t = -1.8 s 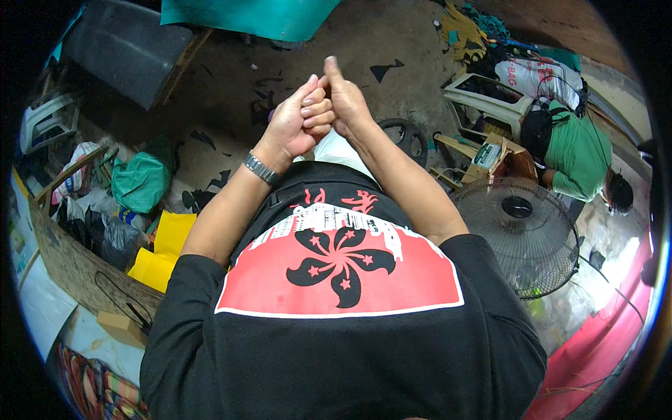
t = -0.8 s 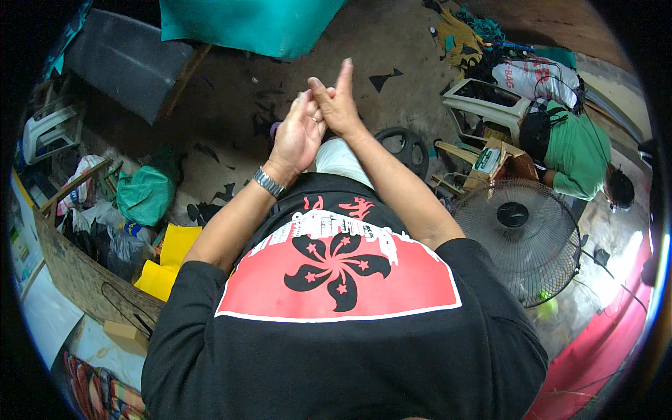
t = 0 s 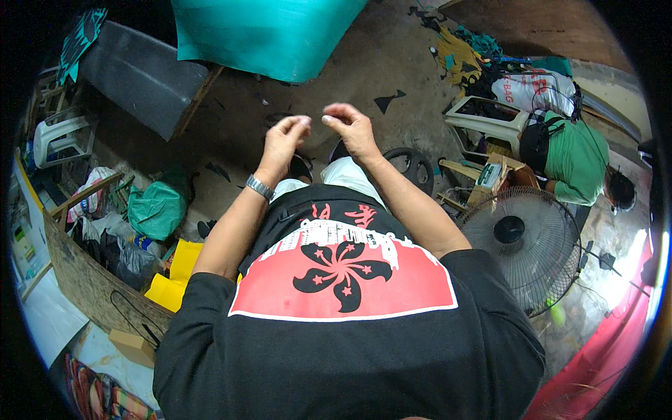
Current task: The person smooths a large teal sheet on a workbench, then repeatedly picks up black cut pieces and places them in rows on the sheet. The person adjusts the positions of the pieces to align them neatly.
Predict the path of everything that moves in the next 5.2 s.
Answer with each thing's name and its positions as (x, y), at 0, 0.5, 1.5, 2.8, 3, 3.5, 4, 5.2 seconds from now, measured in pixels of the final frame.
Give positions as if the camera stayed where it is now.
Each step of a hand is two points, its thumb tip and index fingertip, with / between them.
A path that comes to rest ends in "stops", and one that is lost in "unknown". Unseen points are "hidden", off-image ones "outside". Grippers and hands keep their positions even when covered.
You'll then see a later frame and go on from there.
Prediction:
left hand: (305, 121)/(308, 120) (285, 80)/(282, 77) (280, 86)/(278, 81) (285, 143)/(278, 155) (285, 150)/(284, 129) (325, 138)/(326, 134) (302, 133)/(306, 114) (311, 109)/(317, 87)
right hand: (325, 118)/(327, 107) (300, 83)/(322, 57) (340, 96)/(355, 83) (366, 91)/(322, 92) (364, 97)/(321, 102) (316, 125)/(340, 88) (313, 158)/(310, 127) (272, 86)/(245, 82)

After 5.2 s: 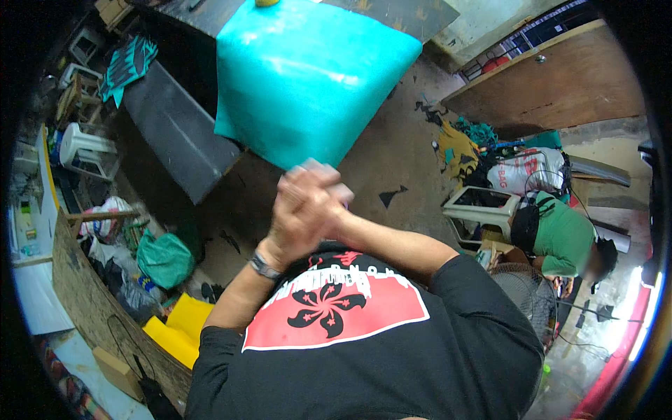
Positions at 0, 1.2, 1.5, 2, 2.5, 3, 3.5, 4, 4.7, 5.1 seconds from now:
yellow glue tub: (267, 2) (267, 2) (269, 0) outside outside outside stops
left hand: (327, 213)/(333, 197) (266, 13)/outside (275, 10)/outside (275, 6)/outside outside (308, 44)/(306, 26) (305, 50)/(301, 36) (314, 58)/(308, 38) (323, 61)/(315, 41) (324, 61)/(317, 42)
right hand: (299, 190)/(278, 180) (332, 51)/(350, 39) (309, 38)/(324, 24) (306, 42)/(322, 27) (301, 38)/(321, 22) (309, 28)/(333, 17) (309, 29)/(331, 17) (317, 33)/(337, 21) outside outside

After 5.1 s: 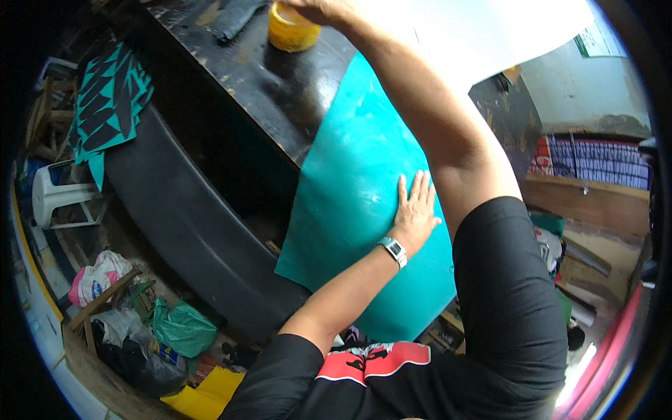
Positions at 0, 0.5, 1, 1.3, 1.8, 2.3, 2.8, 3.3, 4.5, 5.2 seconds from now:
right hand: (272, 6)/outside (371, 66)/(356, 61) (361, 73)/(364, 61) (284, 12)/(293, 2) (292, 35)/(309, 25) (365, 114)/(373, 83) (364, 120)/(363, 87) (396, 92)/(373, 101) (420, 72)/(383, 66) (370, 139)/(384, 102)

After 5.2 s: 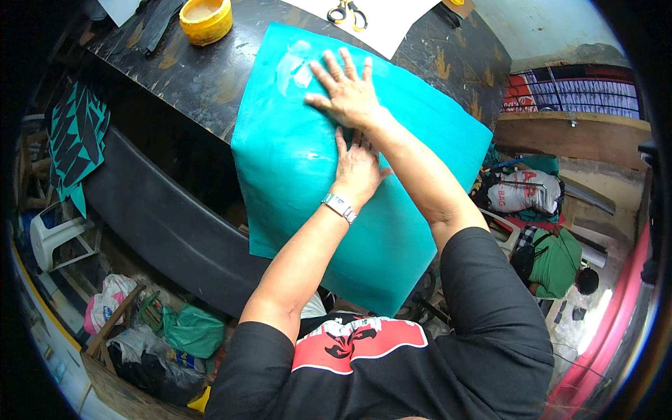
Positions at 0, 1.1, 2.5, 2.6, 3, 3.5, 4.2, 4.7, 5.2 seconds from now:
large teal sheet: (352, 163) (352, 163) (327, 164) (324, 167) (353, 162) (373, 147) (372, 143) (365, 131) (357, 139)
left hand: (390, 170)/(379, 125) (386, 159)/(377, 127) (317, 165)/(317, 129) (319, 166)/(318, 129) (322, 166)/(319, 133) (287, 180)/(264, 153) (310, 200)/(285, 162) (310, 173)/(300, 156) (310, 188)/(287, 181)
right hand: (305, 101)/(312, 62) (430, 105)/(453, 88) (449, 134)/(463, 118) (447, 131)/(455, 115) (492, 148)/(512, 126) (461, 49)/(461, 23) (483, 111)/(498, 89) (477, 110)/(494, 87) (441, 5)/outside

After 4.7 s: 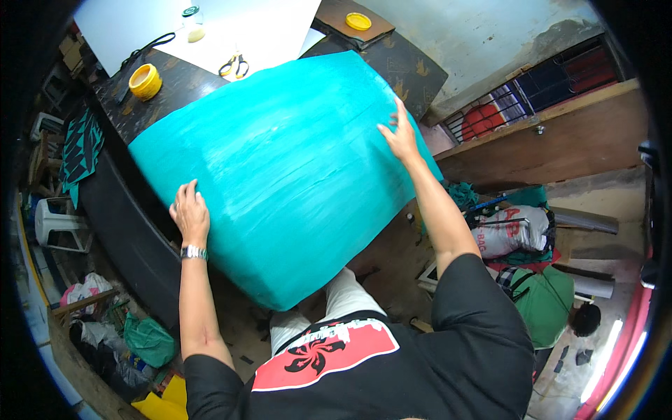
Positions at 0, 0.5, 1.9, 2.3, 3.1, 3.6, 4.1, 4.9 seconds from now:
yellow glue tub: (145, 82) (145, 82) (145, 82) (145, 82) (145, 82) (145, 82) (144, 86) (136, 125)
yellow tub lid: (358, 21) (358, 21) (229, 171) (180, 145) (152, 66) (152, 71) (149, 73) (137, 115)
left hand: (199, 194)/(194, 181) (189, 202)/(174, 196) (172, 331)/(172, 325) (184, 338)/(184, 334) (155, 258)/(151, 243) (182, 184)/(175, 161) (182, 182)/(175, 161) (183, 173)/(172, 153)
right hand: (378, 128)/(397, 99) (350, 36)/(379, 16) (227, 185)/(257, 133) (180, 160)/(203, 108) (160, 70)/(150, 37) (159, 78)/(139, 58) (144, 89)/(148, 64) (143, 138)/(132, 95)

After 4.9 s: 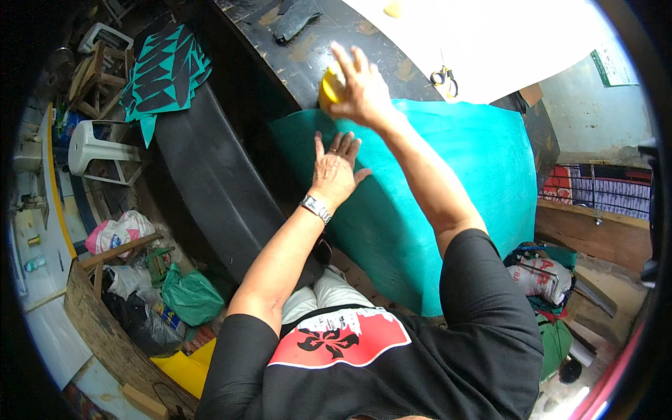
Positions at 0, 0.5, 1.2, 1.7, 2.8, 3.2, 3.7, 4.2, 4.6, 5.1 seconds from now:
stack of black cut pieces: (296, 20) (296, 20) (301, 20) outside (511, 316) (540, 259) (525, 219) (489, 197) (532, 164) (552, 151)
single black cut piece: hidden hidden hidden hidden hidden hidden (544, 216) (551, 150) (576, 148) (587, 154)
left hand: (368, 170)/(356, 141) (283, 55)/(273, 52) (304, 39)/(281, 32) (276, 24)/(263, 2) (498, 310)/(501, 296) (521, 262)/(519, 246) (517, 222)/(512, 204) (466, 226)/(458, 207) (518, 168)/(515, 153) (545, 150)/(544, 139)
right hand: (328, 109)/(332, 47) (393, 168)/(424, 142) (350, 242)/(363, 209) (348, 257)/(361, 223) (494, 330)/(524, 313) (521, 280)/(543, 260) (547, 226)/(553, 199) (562, 158)/(557, 141) (587, 161)/(585, 146) (596, 168)/(596, 153)

